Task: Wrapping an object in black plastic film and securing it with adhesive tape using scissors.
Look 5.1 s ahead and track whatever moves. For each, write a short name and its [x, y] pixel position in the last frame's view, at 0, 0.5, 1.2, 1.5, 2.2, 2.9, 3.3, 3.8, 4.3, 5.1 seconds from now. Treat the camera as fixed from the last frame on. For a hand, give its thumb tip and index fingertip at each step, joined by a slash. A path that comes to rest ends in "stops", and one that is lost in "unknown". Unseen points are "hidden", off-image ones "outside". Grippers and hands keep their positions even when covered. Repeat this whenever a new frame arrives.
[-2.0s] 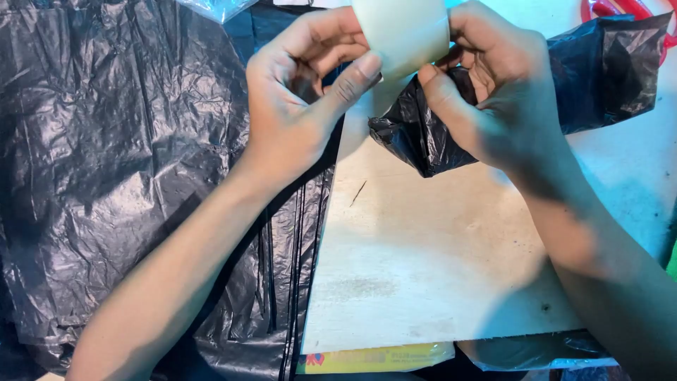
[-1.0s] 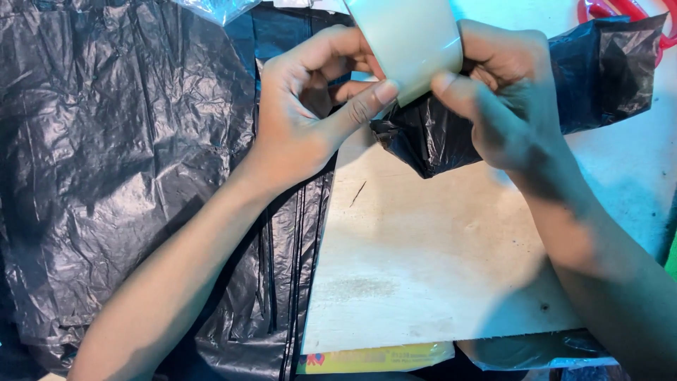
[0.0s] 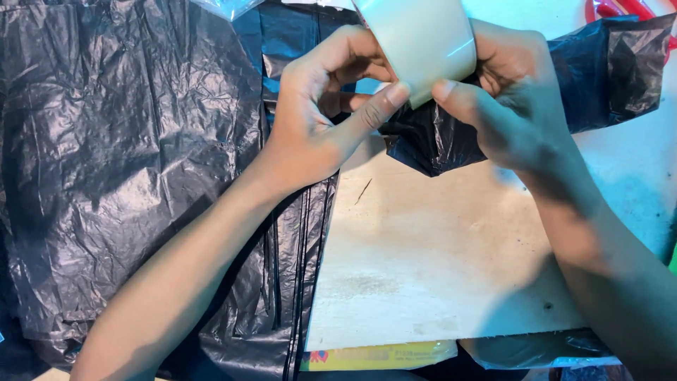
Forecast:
roll of clear packing tape with red core: [419, 42] [395, 51] [384, 25] [412, 20] [400, 14] [427, 9] [417, 9] [419, 15] [420, 13] [406, 8]
left hand: [398, 94]/[400, 65] [318, 27]/outside [375, 84]/[399, 67] [374, 62]/[413, 20] [391, 77]/[417, 51] [396, 57]/[427, 33] [379, 50]/[411, 31] [403, 74]/[421, 38] [399, 74]/[417, 47] [402, 85]/[404, 24]
right hand: [438, 86]/[425, 83] [418, 78]/[425, 78] [417, 86]/[420, 76] [400, 102]/[395, 83] [418, 76]/[401, 47] [433, 74]/[407, 52] [427, 77]/[408, 60] [429, 82]/[411, 39] [428, 93]/[412, 64] [427, 77]/[429, 88]

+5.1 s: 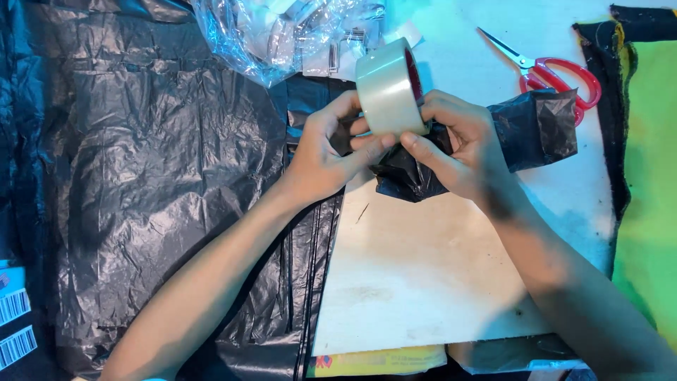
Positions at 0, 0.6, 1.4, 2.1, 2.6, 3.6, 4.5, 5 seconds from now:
roll of clear packing tape with red core: [390, 90] [402, 99] [384, 97] [390, 103] stops
left hand: [389, 138]/[389, 99] [401, 155]/[404, 119] [361, 108]/[370, 96] [394, 143]/[398, 110] [395, 140]/[398, 104] [395, 140]/[401, 99] stops
right hand: [406, 134]/[409, 140] [407, 139]/[401, 146] [406, 134]/[405, 107] [414, 133]/[411, 138] [412, 138]/[404, 125] [420, 134]/[407, 138] [427, 144]/[413, 135] [421, 139]/[408, 138]

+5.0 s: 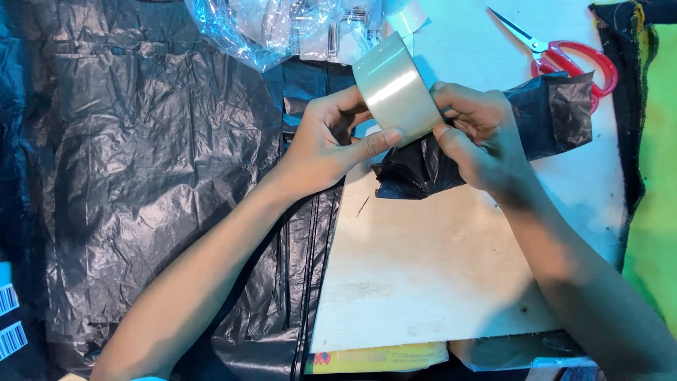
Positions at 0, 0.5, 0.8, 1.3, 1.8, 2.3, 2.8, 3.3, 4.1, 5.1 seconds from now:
left hand: [399, 134]/[406, 85] [401, 135]/[406, 85] [401, 135]/[408, 87] [400, 138]/[407, 90] [400, 138]/[407, 92] [402, 138]/[409, 92] [404, 139]/[412, 97] stops
right hand: [426, 128]/[412, 126] [433, 127]/[419, 132] [427, 131]/[416, 127] [427, 128]/[414, 126] [434, 129]/[414, 131] [445, 114]/[422, 132] [427, 130]/[410, 128] [431, 136]/[414, 131] [428, 138]/[409, 129] [420, 138]/[405, 130]

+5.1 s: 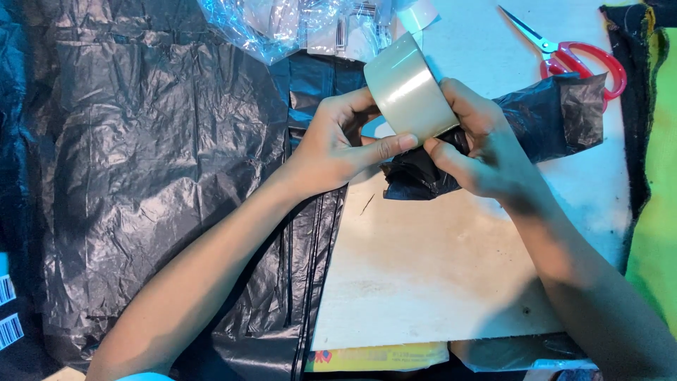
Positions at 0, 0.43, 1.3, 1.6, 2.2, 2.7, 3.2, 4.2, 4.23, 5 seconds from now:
right hand: [430, 136]/[414, 127] [432, 136]/[414, 127] [432, 146]/[419, 123] [428, 151]/[417, 120] [426, 150]/[415, 125] [428, 147]/[416, 127] [426, 145]/[416, 119] [428, 150]/[408, 110] [430, 147]/[413, 113] [437, 147]/[425, 121]

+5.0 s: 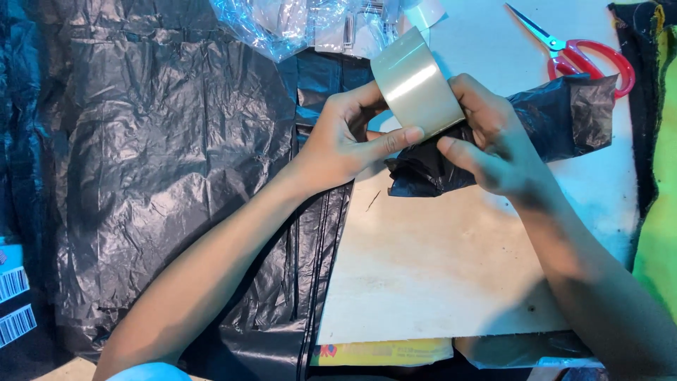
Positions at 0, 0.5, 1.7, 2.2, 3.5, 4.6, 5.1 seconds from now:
roll of clear packing tape with red core: [417, 85] [424, 83] [419, 113] [420, 113] [407, 73] [412, 105] [413, 98]
long package wrapped in black plastic: [505, 134] [505, 134] [505, 134] [505, 134] [505, 134] [494, 146] [494, 148]
left hand: [412, 135]/[423, 82] [424, 151]/[428, 104] [392, 139]/[399, 133] [394, 139]/[398, 135] [396, 118]/[415, 70] [410, 149]/[430, 115] [408, 145]/[433, 109]
right hand: [443, 143]/[432, 117] [429, 125]/[438, 106] [436, 149]/[450, 146] [432, 150]/[452, 147] [446, 109]/[495, 43] [425, 154]/[437, 104] [429, 146]/[437, 98]

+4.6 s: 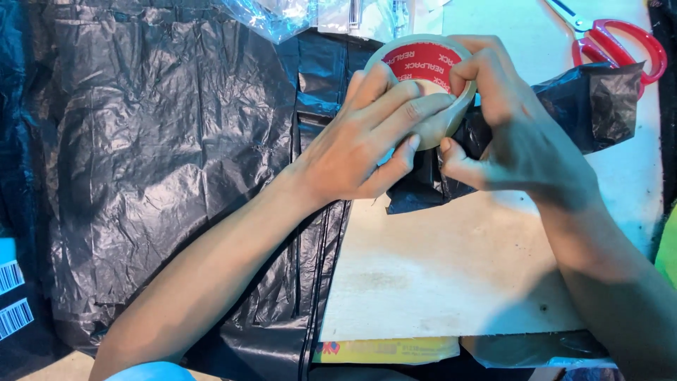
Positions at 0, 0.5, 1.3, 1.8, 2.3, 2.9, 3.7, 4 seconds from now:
right hand: [435, 145]/[450, 90] [440, 136]/[450, 83] [436, 136]/[450, 84] [445, 144]/[448, 71] [437, 140]/[457, 80] [435, 152]/[455, 77] stops

